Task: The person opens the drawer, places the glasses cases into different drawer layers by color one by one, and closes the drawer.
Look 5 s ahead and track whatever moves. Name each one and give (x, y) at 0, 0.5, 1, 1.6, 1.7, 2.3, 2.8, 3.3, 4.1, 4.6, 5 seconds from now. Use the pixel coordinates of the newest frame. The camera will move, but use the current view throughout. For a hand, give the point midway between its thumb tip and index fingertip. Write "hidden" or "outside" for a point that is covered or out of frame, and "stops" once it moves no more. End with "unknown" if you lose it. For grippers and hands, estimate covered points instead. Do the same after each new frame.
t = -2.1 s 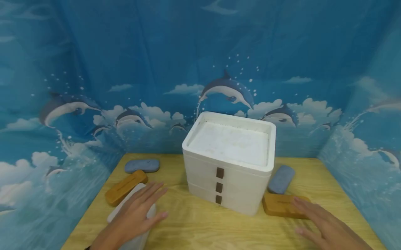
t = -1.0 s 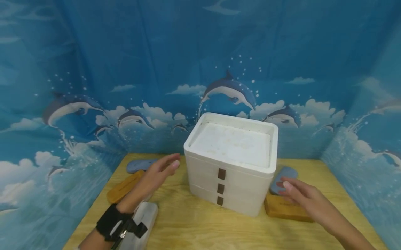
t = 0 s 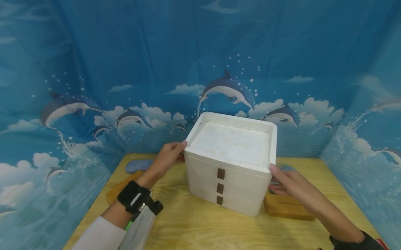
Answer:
white plastic drawer cabinet: (230, 162) (230, 162) (229, 161) (229, 160) (229, 160) (228, 157) stops
right hand: (269, 170) (268, 170) (268, 168) (267, 164) (267, 163) (266, 157) (265, 154) (265, 152) stops

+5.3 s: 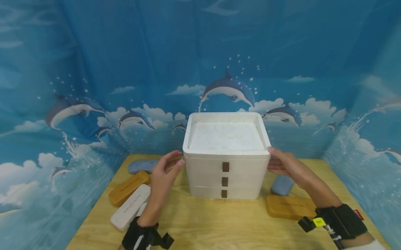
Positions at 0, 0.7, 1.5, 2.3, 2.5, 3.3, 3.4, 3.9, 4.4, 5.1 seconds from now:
white drawer with brown pull tab: (226, 163) (226, 163) (226, 164) (227, 167) (227, 170) (228, 173) (228, 174) (227, 175) (227, 176) (228, 178)
left hand: (181, 156) (216, 172) (227, 172) (227, 182) (227, 187) (227, 196) (227, 196) (226, 197) (226, 201) (227, 207)

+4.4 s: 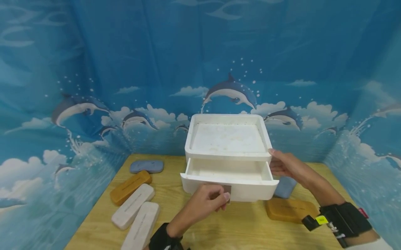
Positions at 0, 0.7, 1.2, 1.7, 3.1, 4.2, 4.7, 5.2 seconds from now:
white drawer with brown pull tab: (229, 176) (229, 179) (230, 181) (230, 183) (231, 187) stops
left hand: (227, 201) (228, 207) (228, 212) (228, 217) (227, 227) (227, 223) (209, 219) (190, 215)

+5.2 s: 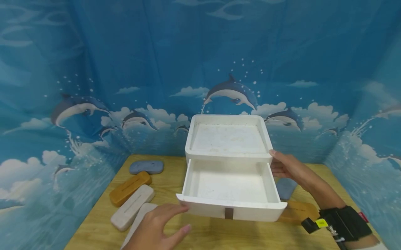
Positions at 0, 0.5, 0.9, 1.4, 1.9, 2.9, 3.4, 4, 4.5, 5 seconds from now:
white glasses case: (139, 224) (139, 224) (139, 224) (139, 224) (139, 224) (141, 226) (142, 226) (144, 223) (142, 215) (141, 202)
left hand: (190, 217) (177, 212) (166, 211) (160, 214) (155, 218) (148, 228) (146, 225) (152, 216) (152, 207) (152, 195)

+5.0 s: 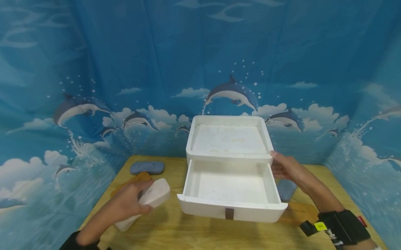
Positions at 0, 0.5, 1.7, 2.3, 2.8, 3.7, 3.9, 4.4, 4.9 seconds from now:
white glasses case: (143, 201) (147, 188) (185, 166) (217, 164) (229, 173) (234, 182) (232, 181) (231, 176) (230, 175)
left hand: (152, 195) (156, 182) (196, 161) (227, 163) (239, 173) (237, 187) (237, 186) (235, 177) (240, 182)

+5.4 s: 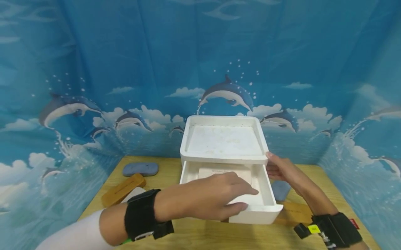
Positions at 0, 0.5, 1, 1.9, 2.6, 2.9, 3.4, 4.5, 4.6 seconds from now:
left hand: (252, 201) (237, 225) (226, 237) (230, 235) (231, 226) (230, 225) (231, 217) (225, 221) (220, 220)

